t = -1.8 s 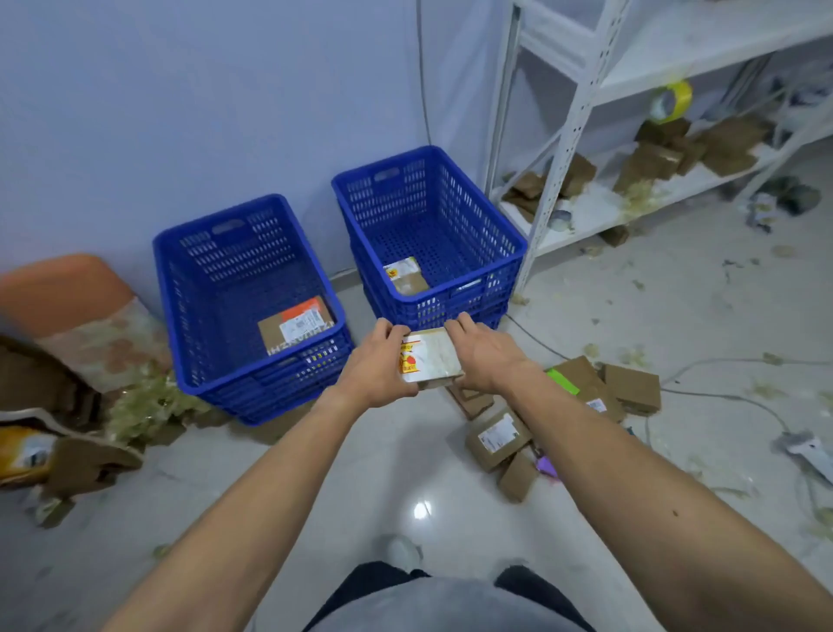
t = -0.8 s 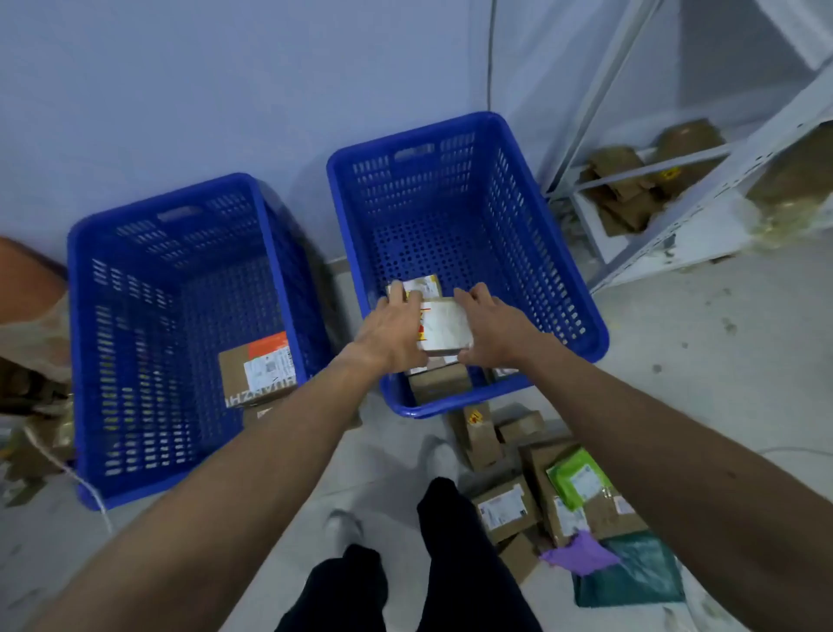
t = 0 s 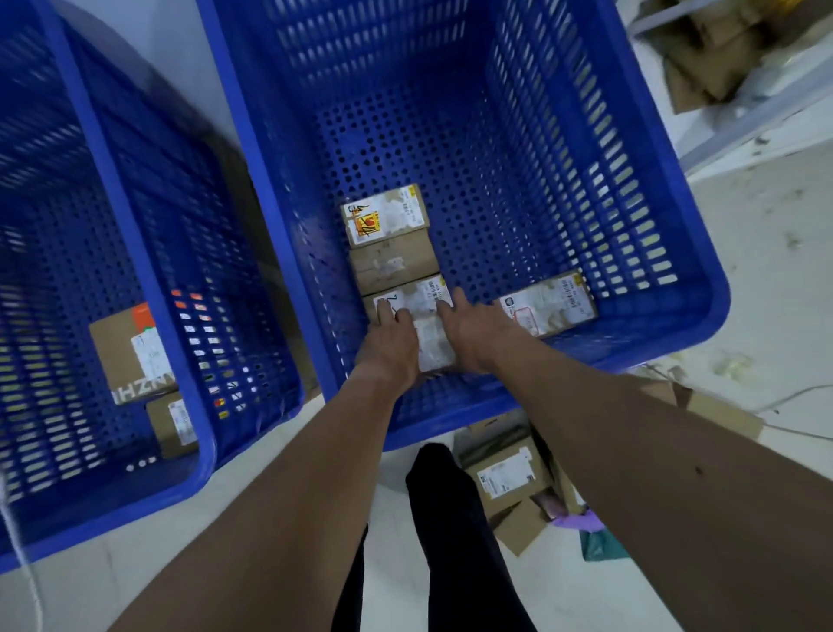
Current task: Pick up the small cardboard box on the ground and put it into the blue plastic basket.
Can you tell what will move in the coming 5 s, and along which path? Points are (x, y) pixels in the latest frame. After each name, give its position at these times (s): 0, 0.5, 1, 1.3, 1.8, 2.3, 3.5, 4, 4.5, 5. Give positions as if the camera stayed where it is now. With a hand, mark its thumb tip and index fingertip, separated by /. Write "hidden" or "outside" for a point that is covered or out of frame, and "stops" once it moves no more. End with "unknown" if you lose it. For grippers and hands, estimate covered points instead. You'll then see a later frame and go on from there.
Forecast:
small plain brown cardboard box: (521, 526) (521, 526) (521, 526) (521, 526) (521, 526) (521, 526) (523, 527) (506, 548) (506, 579) outside
left hand: (409, 371)/(396, 315) (418, 369)/(399, 329) (412, 378)/(395, 325) (391, 482)/(380, 401) outside/(399, 628) outside (501, 549)/(488, 523) (489, 567)/(498, 525) (481, 593)/(495, 556) outside
right hand: (464, 356)/(448, 300) (455, 366)/(458, 324) (511, 374)/(536, 312) (542, 597)/(595, 506) outside outside (521, 529)/(556, 520) (505, 546)/(531, 522) (509, 607)/(523, 561) outside

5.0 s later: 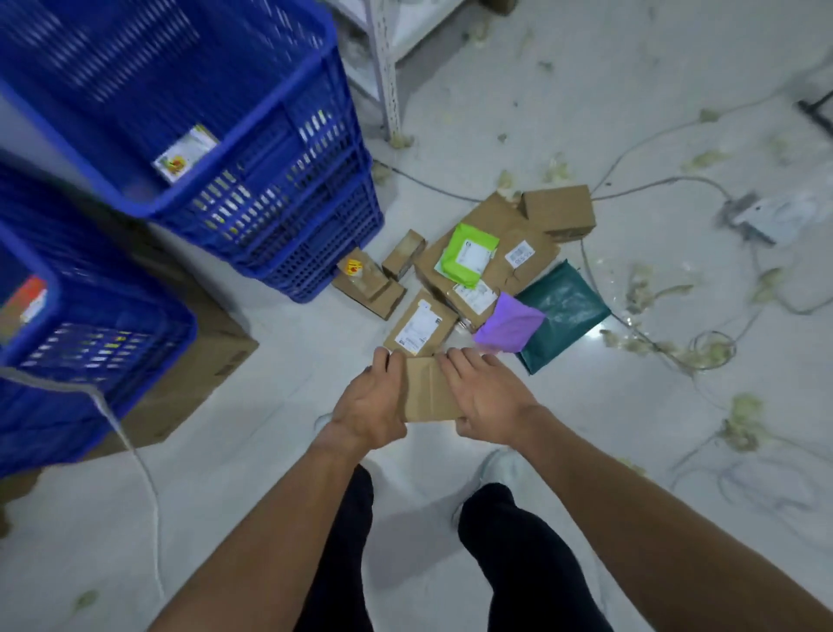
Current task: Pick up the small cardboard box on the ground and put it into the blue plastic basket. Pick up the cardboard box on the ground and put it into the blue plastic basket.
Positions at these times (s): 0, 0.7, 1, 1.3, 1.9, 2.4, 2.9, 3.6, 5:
small plain brown cardboard box: (429, 388) (145, 293) outside outside (100, 9) (233, 100) (273, 137) (278, 128) (278, 128)
left hand: (396, 425)/(399, 369) (145, 380)/(104, 257) outside outside (108, 47)/(60, 0) (238, 132)/(210, 100) (270, 149)/(249, 132) (129, 61)/(149, 72) (384, 374)/(367, 355)
right hand: (458, 420)/(444, 353) (213, 351)/(175, 216) (1, 244)/outside (17, 151)/outside (155, 39)/outside (254, 105)/(228, 63) (283, 127)/(274, 100) (214, 44)/(236, 29) (467, 340)/(439, 293)

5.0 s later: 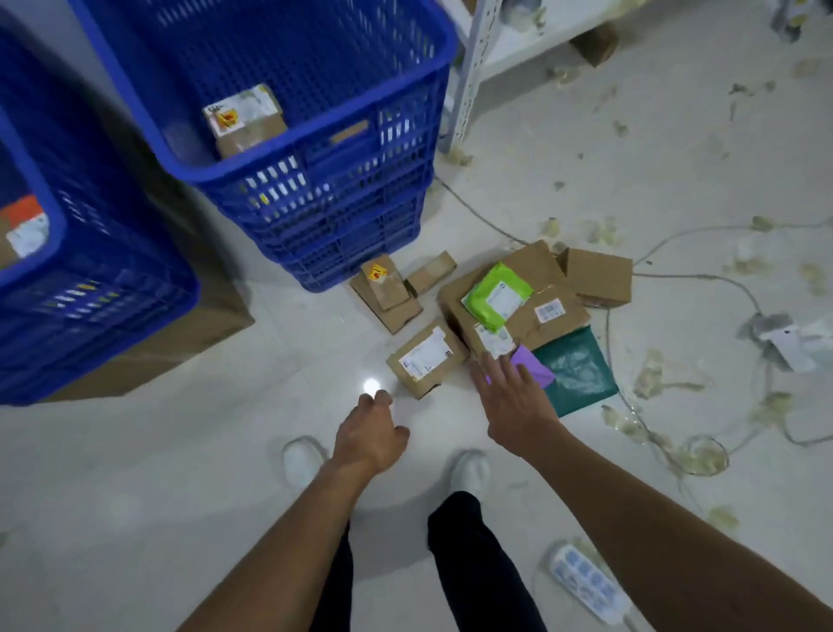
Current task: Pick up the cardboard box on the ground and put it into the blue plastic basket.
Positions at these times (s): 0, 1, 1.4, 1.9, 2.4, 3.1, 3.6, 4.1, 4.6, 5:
cardboard box with white shipping label: (427, 356) (423, 363) (419, 365) (369, 377) outside outside outside outside outside outside
left hand: (403, 422)/(388, 393) (434, 389)/(407, 349) (422, 398)/(404, 344) (367, 438)/(334, 339) outside outside outside outside outside outside
right hand: (493, 409)/(477, 354) (446, 377)/(419, 334) (440, 387)/(417, 335) (414, 419)/(374, 319) outside unknown

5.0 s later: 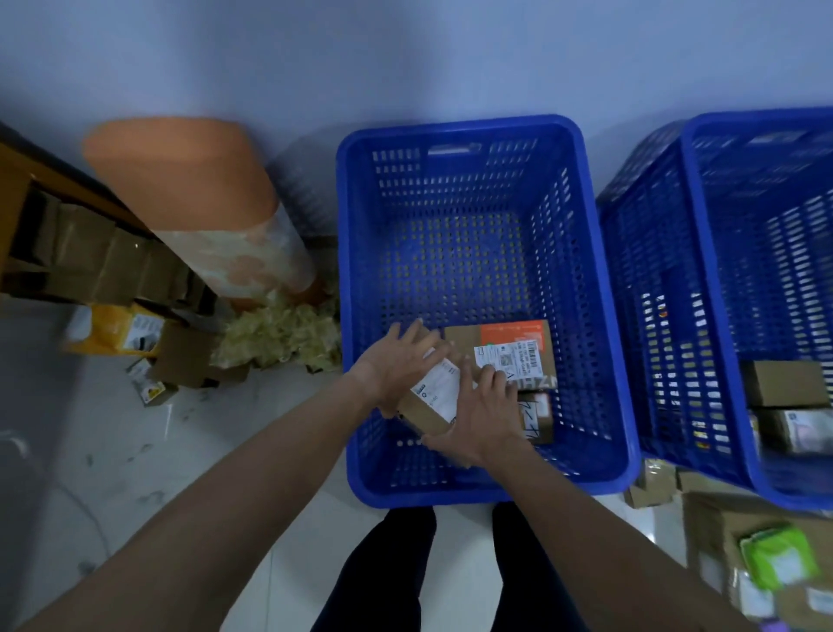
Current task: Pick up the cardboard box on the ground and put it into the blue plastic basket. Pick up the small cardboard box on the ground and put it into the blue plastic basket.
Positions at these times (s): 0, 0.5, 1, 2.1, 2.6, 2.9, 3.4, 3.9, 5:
cardboard box with white shipping label: (436, 391) (438, 377) (420, 392) (417, 400) (415, 393) stops
left hand: (388, 411)/(447, 334) (406, 373)/(387, 349) (412, 409)/(376, 386) (427, 422)/(417, 413) (484, 473)/(465, 453) (581, 505)/(573, 504) outside outside outside
right hand: (418, 437)/(469, 359) (406, 389)/(480, 373) (425, 415)/(462, 384) (434, 429)/(441, 419) (578, 474)/(584, 459) (719, 555)/(770, 589) outside outside outside

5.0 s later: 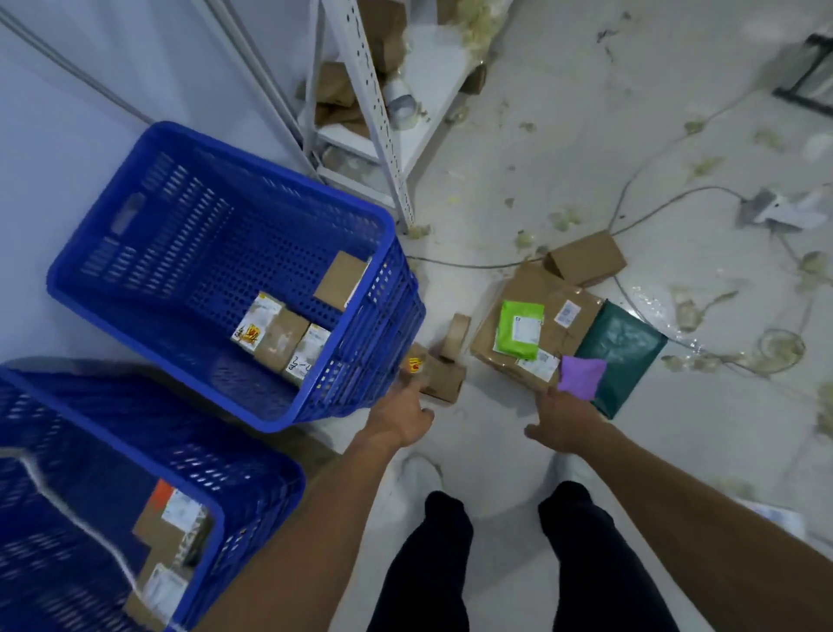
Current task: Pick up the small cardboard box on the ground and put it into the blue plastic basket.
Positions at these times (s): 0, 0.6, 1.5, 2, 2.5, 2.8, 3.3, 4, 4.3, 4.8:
small taped box with yellow sticker: (419, 367) (428, 366) (445, 371) (452, 373) (356, 341) (258, 317) (255, 324) (291, 343) (299, 348) (301, 335)
left hand: (431, 409)/(423, 378) (413, 380)/(423, 352) (435, 388)/(436, 353) (450, 412)/(425, 358) (371, 389)/(311, 338) (276, 357)/(216, 313) (262, 349)/(223, 324) (299, 370)/(266, 348) (297, 369)/(275, 354) (289, 360)/(263, 344)
right hand: (523, 425)/(540, 398) (438, 393)/(451, 374) (455, 389)/(454, 357) (478, 398)/(455, 341) (404, 361)/(350, 298) (309, 327)/(254, 274) (286, 322)/(244, 288) (309, 327)/(283, 320) (315, 336)/(293, 326) (311, 318)/(293, 303)

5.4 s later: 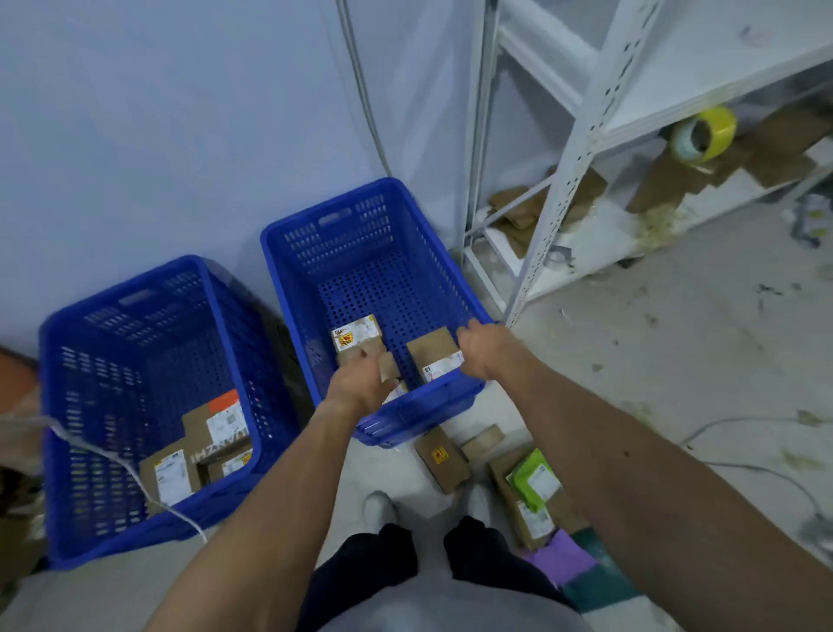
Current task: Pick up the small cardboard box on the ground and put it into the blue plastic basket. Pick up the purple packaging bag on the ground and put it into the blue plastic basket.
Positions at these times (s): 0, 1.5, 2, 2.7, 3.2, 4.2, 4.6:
purple packaging bag: (560, 558) (560, 558) (560, 558) (567, 565) (557, 555) (580, 583) (570, 588)
left hand: (394, 380)/(379, 349) outside outside (551, 575)/(558, 557) (542, 567)/(537, 561) (556, 572)/(556, 578) (527, 588)/(530, 605)
right hand: (469, 360)/(467, 338) outside outside (579, 606)/(585, 613) (579, 579)/(575, 580) (617, 621)/(612, 611) outside

